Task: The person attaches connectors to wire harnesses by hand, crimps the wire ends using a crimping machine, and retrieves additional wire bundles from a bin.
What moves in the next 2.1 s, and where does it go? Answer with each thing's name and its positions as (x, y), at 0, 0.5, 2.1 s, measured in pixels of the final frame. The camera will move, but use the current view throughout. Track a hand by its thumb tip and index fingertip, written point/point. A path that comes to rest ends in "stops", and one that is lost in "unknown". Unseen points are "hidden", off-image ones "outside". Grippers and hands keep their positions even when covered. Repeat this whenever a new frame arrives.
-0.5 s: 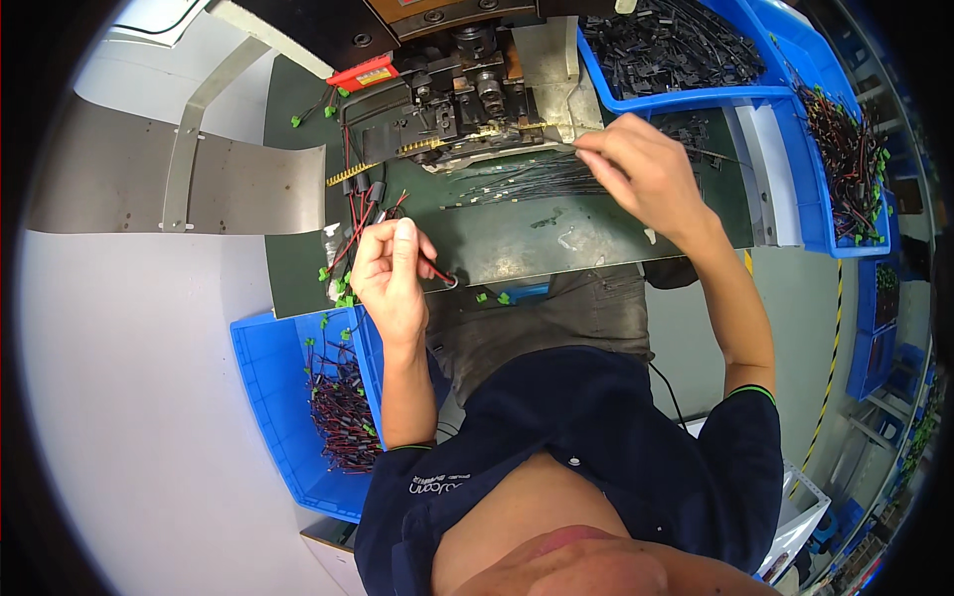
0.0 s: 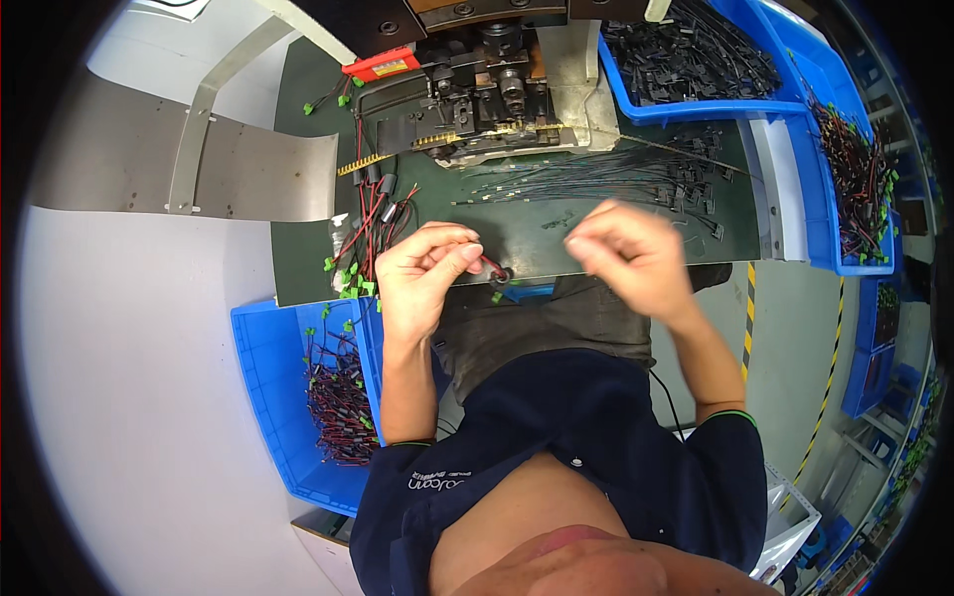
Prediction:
thin black wire: (545, 210) (513, 268) (497, 258)
right hand: (577, 249)/(577, 245) (530, 282)/(527, 274) (501, 253)/(496, 250)

